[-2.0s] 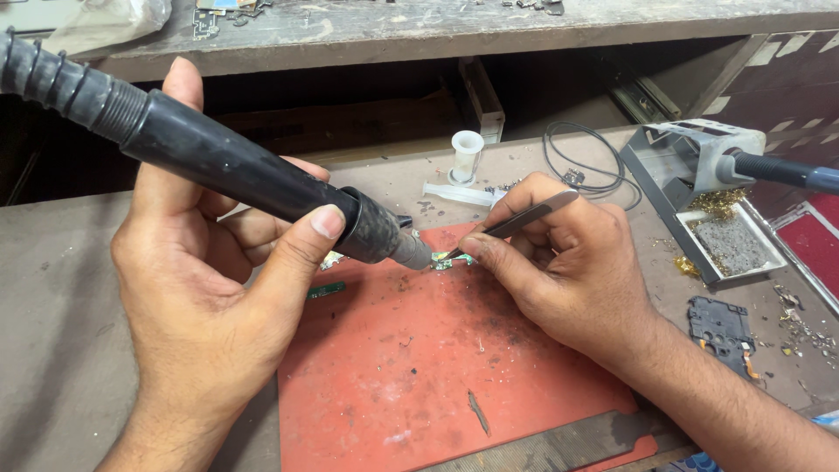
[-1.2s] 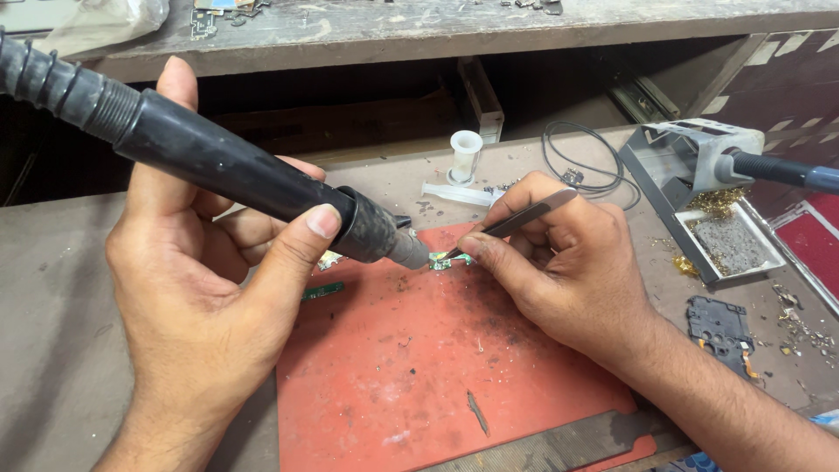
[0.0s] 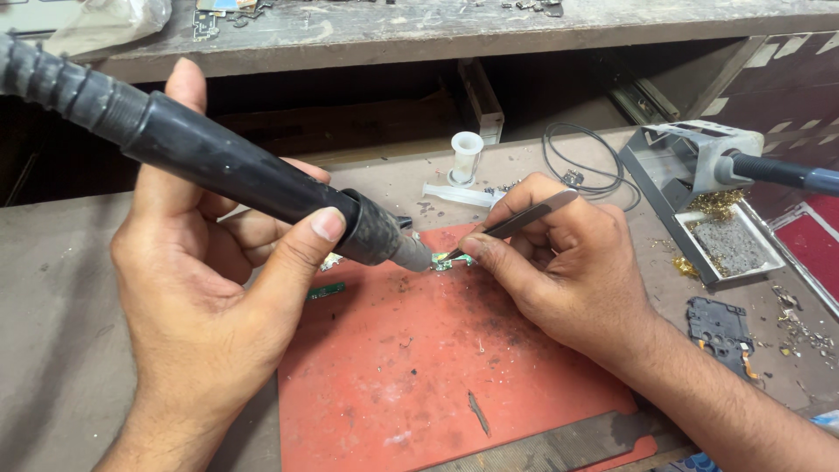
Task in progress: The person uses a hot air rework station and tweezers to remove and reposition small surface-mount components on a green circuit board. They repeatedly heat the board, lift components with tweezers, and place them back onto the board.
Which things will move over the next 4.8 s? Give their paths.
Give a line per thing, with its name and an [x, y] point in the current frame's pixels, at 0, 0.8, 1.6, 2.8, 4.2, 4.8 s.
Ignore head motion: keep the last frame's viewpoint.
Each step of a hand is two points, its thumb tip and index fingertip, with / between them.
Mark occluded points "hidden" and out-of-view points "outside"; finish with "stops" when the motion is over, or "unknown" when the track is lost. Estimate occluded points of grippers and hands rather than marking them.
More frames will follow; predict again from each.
black hot air gun: [244, 174] [244, 174] [235, 171] [222, 167] [166, 158] [146, 152]
metal tweezers: [511, 224] [511, 225] [511, 223] [511, 223] [561, 190] [554, 189]
left hand: [320, 216]/[189, 78] [323, 212]/[184, 66] [317, 216]/[185, 73] [306, 207]/[162, 69] [263, 178]/[139, 87] [245, 184]/[124, 87]
right hand: [474, 241]/[493, 239] [473, 242]/[495, 239] [472, 242]/[493, 237] [472, 243]/[494, 238] [515, 201]/[542, 191] [510, 198]/[535, 183]

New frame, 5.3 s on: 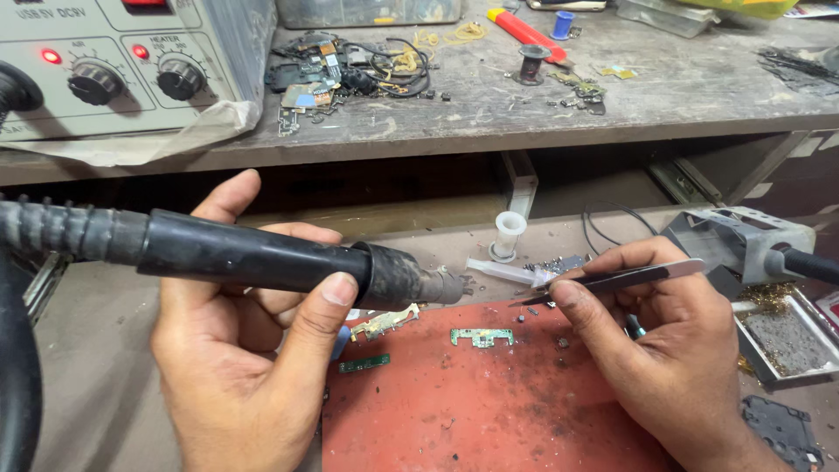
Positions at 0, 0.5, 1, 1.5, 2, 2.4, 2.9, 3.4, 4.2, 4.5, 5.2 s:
metal tweezers: [606, 282] [580, 266] [567, 280] [566, 288] [571, 290] [569, 291] [585, 315] [569, 297] [567, 274] [571, 272] [555, 262]
green circuit board with hooked ends: [482, 337] [482, 337] [482, 337] [474, 324] stops
left hand: [341, 284]/[251, 191] [333, 270]/[236, 174] [334, 271]/[236, 170] [336, 273]/[238, 170] [336, 274]/[235, 170] [336, 273]/[240, 170] stops
right hand: [567, 294]/[588, 274] [557, 292]/[567, 256] [543, 304]/[552, 272] [540, 309]/[551, 290] [539, 310]/[552, 288] [538, 311]/[549, 292] [543, 328]/[562, 302] [534, 318]/[541, 295] [548, 295]/[557, 268] [548, 289]/[559, 254] [532, 274]/[591, 196]

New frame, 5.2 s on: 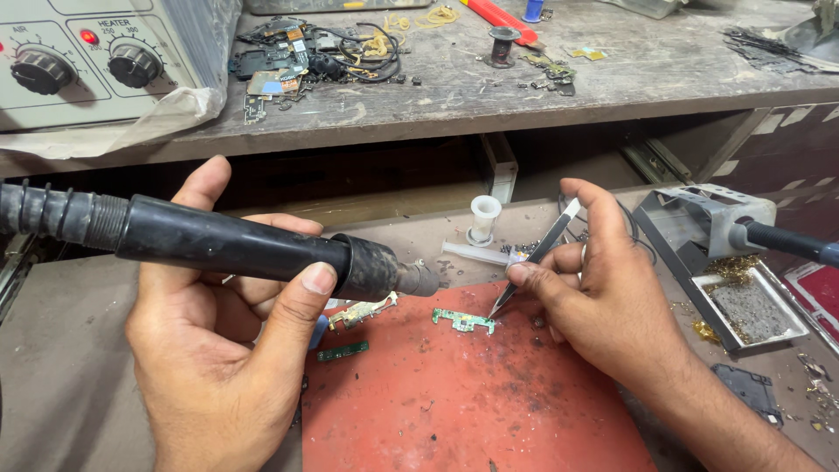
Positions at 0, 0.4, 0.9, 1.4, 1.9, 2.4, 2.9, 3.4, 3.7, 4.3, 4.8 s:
black hot air gun: [250, 249] [250, 248] [250, 248] [251, 248] [249, 250] [250, 250] [250, 249] [226, 248] [216, 243] [244, 250] [255, 253]
metal tweezers: [536, 256] [533, 258] [525, 265] [530, 265] [523, 268] [511, 277] [521, 267] [523, 280] [534, 283] [555, 288] [551, 293]
green circuit board with hooked ends: [464, 320] [464, 322] [464, 329] [465, 329] [462, 332] [454, 340] [463, 331] [479, 310] [469, 332] stops
left hand: [320, 270]/[220, 172] [320, 269]/[218, 172] [320, 271]/[215, 168] [320, 272]/[215, 171] [316, 271]/[213, 171] [315, 271]/[213, 171] [317, 270]/[212, 172] [302, 265]/[190, 169] [296, 259]/[183, 169] [313, 273]/[213, 177] [323, 277]/[226, 179]
right hand: [514, 269]/[570, 190] [515, 275]/[562, 189] [502, 285]/[549, 192] [510, 283]/[555, 193] [506, 287]/[549, 200] [489, 296]/[534, 208] [499, 289]/[541, 181] [513, 309]/[550, 218] [521, 356]/[525, 337] [544, 317]/[579, 216] [530, 319]/[566, 260]

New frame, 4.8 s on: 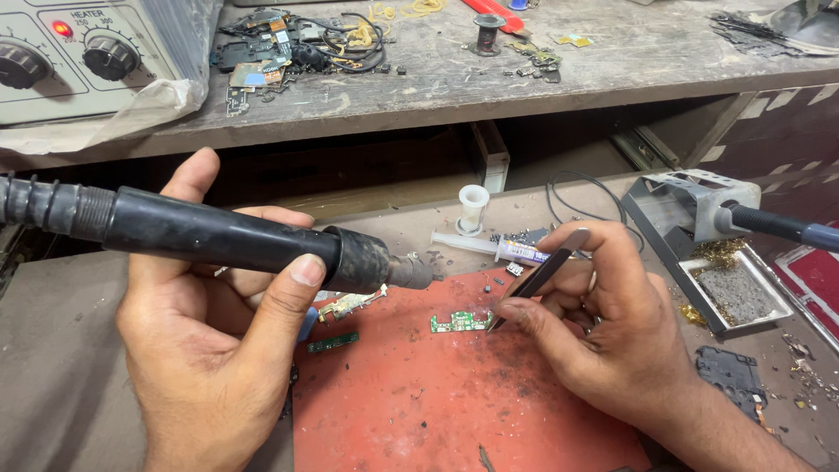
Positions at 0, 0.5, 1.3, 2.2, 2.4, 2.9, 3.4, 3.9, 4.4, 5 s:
black hot air gun: [239, 241] [236, 242] [232, 241] [192, 234] [200, 233] [203, 234] [228, 237] [231, 240] [236, 243] [242, 245]
metal tweezers: [537, 278] [531, 279] [527, 280] [476, 262] [471, 258] [494, 268] [510, 265] [513, 267] [507, 280] [506, 275]
left hand: [308, 265]/[207, 167] [307, 262]/[201, 162] [302, 263]/[195, 158] [274, 243]/[153, 161] [280, 244]/[160, 164] [286, 254]/[166, 164] [302, 259]/[190, 161] [303, 258]/[194, 160] [304, 263]/[199, 165] [307, 266]/[202, 167]
right hand: [517, 304]/[552, 246] [503, 314]/[524, 268] [489, 306]/[520, 285] [481, 289]/[461, 277] [477, 290]/[461, 281] [473, 304]/[484, 285] [483, 297]/[496, 279] [484, 297]/[496, 281] [476, 308]/[491, 294] [477, 307]/[489, 291]

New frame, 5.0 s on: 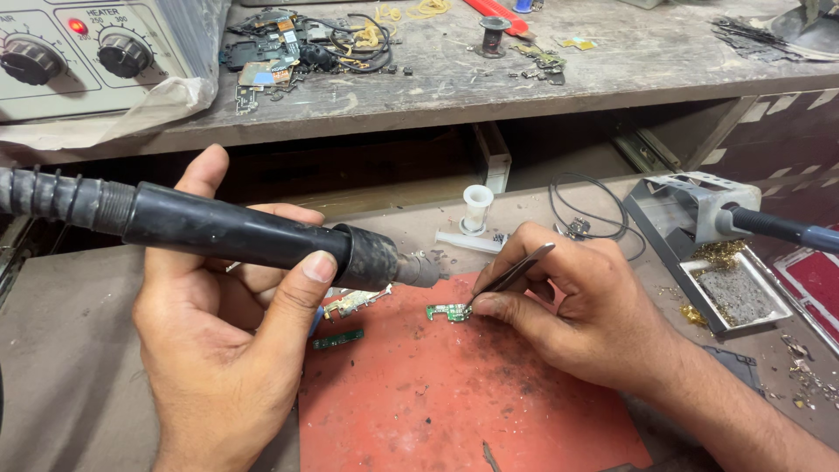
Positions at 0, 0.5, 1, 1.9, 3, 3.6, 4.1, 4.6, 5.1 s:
black hot air gun: [254, 239] [258, 239] [261, 239] [283, 239] [289, 236] [294, 236] [292, 235] [294, 237] [300, 240]
metal tweezers: [513, 273] [518, 265] [513, 272] [602, 238] [566, 259] [566, 258] [564, 259] [568, 258] [549, 252]
left hand: [318, 260]/[215, 161] [320, 263]/[221, 163] [324, 262]/[224, 162] [341, 267]/[244, 162] [346, 262]/[223, 157] [347, 265]/[228, 157] [349, 265]/[231, 159] [350, 265]/[232, 157] [353, 270]/[238, 159]
right hand: [484, 304]/[496, 288] [491, 296]/[500, 278] [487, 304]/[496, 287] [576, 257]/[589, 224] [548, 278]/[549, 259] [545, 274]/[546, 257] [539, 276]/[543, 255] [542, 274]/[545, 257] [528, 273]/[525, 253]

